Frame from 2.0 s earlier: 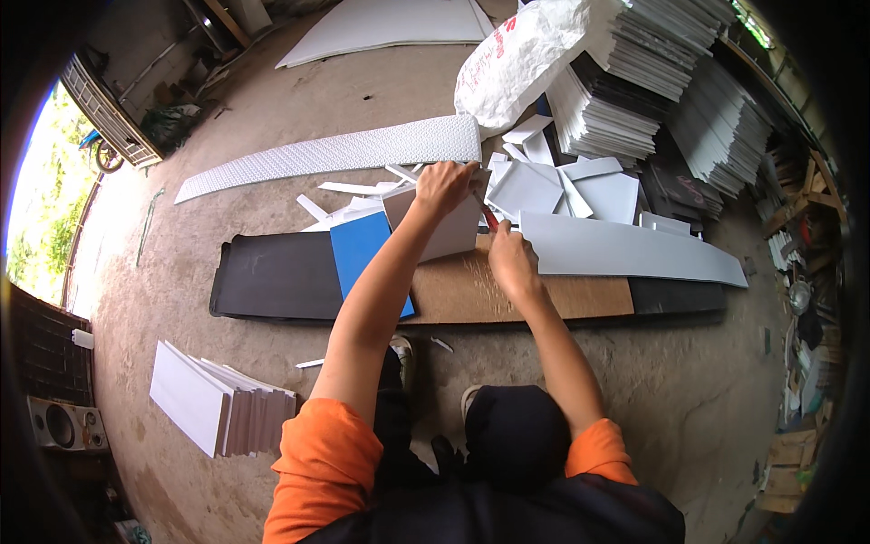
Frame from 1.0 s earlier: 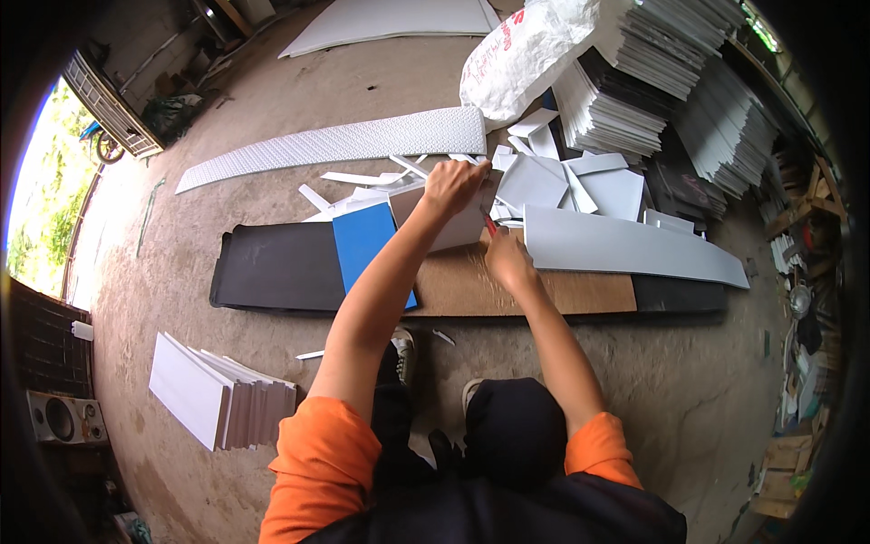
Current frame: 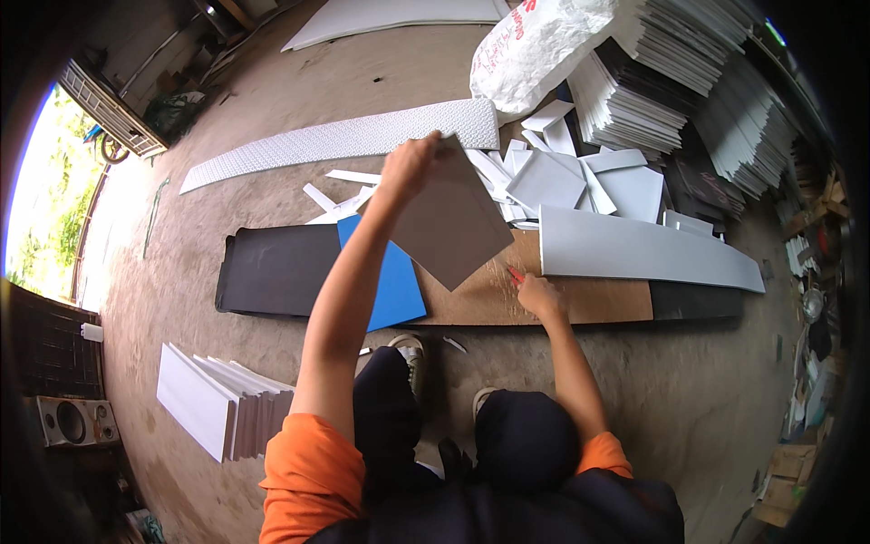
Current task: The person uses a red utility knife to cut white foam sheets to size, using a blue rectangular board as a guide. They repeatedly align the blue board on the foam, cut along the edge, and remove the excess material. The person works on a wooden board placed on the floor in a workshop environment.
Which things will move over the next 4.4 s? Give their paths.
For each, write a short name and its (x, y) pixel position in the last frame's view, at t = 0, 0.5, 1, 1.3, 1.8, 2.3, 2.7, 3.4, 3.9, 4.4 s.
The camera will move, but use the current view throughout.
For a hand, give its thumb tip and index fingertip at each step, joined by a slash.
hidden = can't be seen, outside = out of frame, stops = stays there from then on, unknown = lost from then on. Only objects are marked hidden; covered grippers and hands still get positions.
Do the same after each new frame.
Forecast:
red utility knife: (515, 275) (510, 283) (499, 293) (499, 293) (499, 293) (499, 293) (503, 287) (508, 279) (553, 271) (609, 302)
white rectangular foam panel: (446, 215) (407, 247) (413, 234) (411, 233) (321, 196) (159, 401) (189, 404) stops
narrow white foam strip: hidden (412, 196) (430, 165) (488, 110) (392, 210) stops
left hand: (450, 154)/(434, 142) (355, 195)/(346, 206) (342, 179)/(349, 181) (319, 201)/(327, 207) (281, 259)/(280, 254) (187, 447)/(174, 442) (208, 427)/(182, 429) (432, 304)/(430, 287) (475, 249)/(478, 244) (548, 239)/(539, 232)
right hand: (521, 282)/(527, 286) (514, 260)/(522, 261) (492, 189)/(491, 186) (536, 153)/(521, 155) (408, 194)/(436, 179) (193, 372)/(176, 334) (219, 363)/(210, 354) (514, 298)/(525, 279) (548, 297)/(556, 284) (616, 305)/(600, 321)

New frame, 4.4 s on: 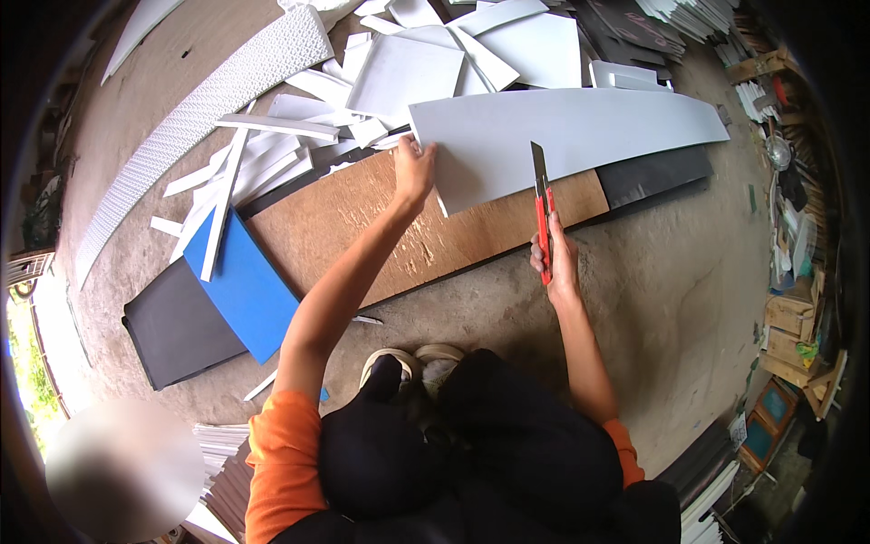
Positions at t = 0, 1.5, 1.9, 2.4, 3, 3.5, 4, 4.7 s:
red utility knife: (544, 215) (366, 216) (396, 197) (486, 149) (476, 172) stops
blue rectangular board: (245, 283) (245, 283) (207, 297) (260, 267) (293, 251) (302, 255) (335, 248) (333, 248)
narrow white foam strip: (224, 199) (224, 199) (224, 199) (224, 199) (379, 281) (399, 61) (397, 81) (397, 81)
long white foam sheet: (568, 137) (453, 179) (486, 163) stops
left hand: (433, 145)/(419, 138) (231, 326)/(225, 349) (213, 328)/(217, 325) (210, 305)/(205, 293) (242, 290)/(233, 279) (243, 288)/(230, 275) (278, 286)/(255, 267) (279, 288)/(256, 265)
right hand: (555, 215)/(539, 240) (386, 234)/(374, 200) (415, 215)/(405, 184) (486, 166)/(497, 140) (369, 280)/(359, 232) (427, 131)/(452, 86) (409, 213)/(425, 169) (412, 218)/(422, 175)

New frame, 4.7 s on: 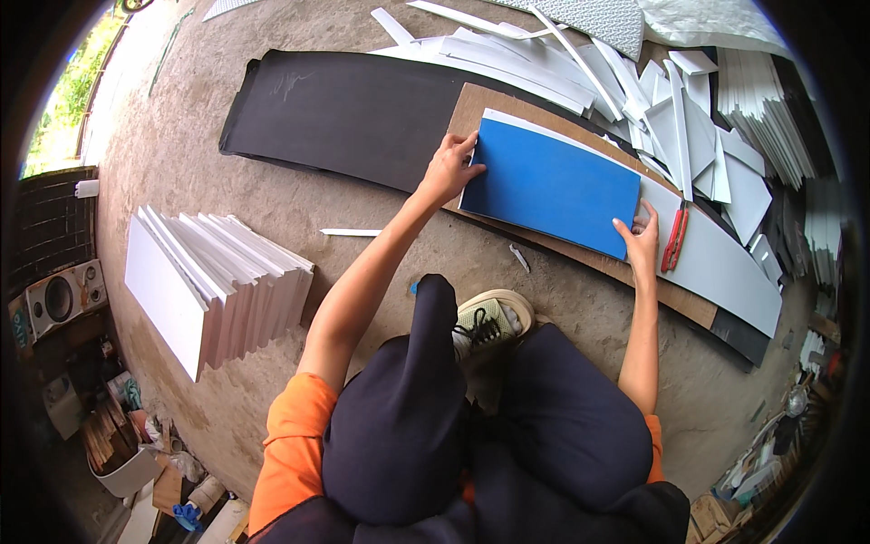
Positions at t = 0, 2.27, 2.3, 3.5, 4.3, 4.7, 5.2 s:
red utility knife: (676, 235) (675, 223) (675, 220) (641, 186) (632, 211) (619, 257) (631, 251)
left hand: (482, 170)/(478, 133) (573, 252)/(604, 211) (574, 251)/(604, 210) (605, 247)/(629, 190) (605, 243)/(631, 189) stops
right hand: (615, 221)/(642, 202) (647, 231)/(659, 224) (651, 233)/(666, 227) (638, 205)/(650, 179) (628, 227)/(637, 202) (610, 283)/(627, 250) (626, 275)/(641, 256)

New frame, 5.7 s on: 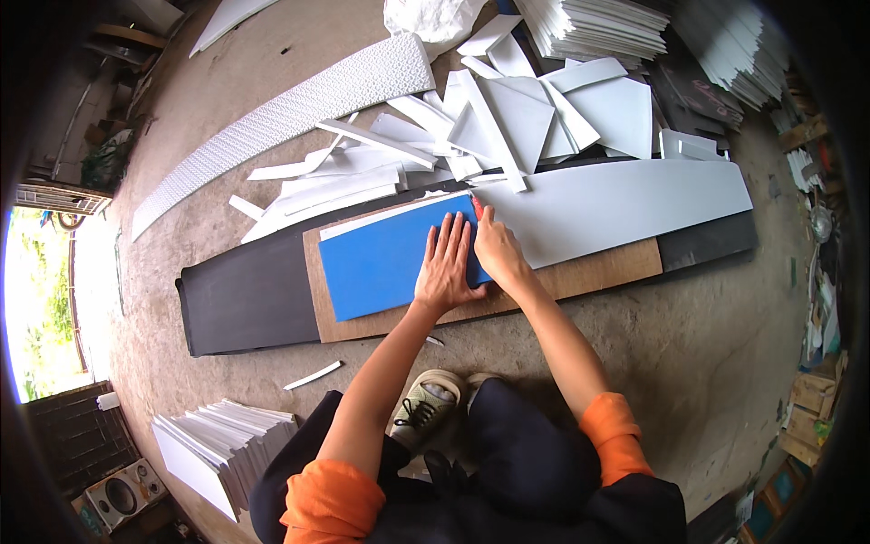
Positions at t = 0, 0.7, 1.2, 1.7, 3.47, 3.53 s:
red utility knife: (478, 209) (488, 244) (506, 291) (532, 229) (518, 225) (516, 224)
left hand: (486, 286)/(467, 222) (484, 282)/(466, 221) (484, 276)/(467, 216) (500, 261)/(490, 226) (477, 202)/(468, 180) (477, 203)/(468, 178)
right hand: (485, 227)/(493, 211) (490, 266)/(497, 259) (510, 308)/(514, 301) (526, 241)/(528, 241) (529, 259)/(539, 252) (527, 258)/(536, 251)

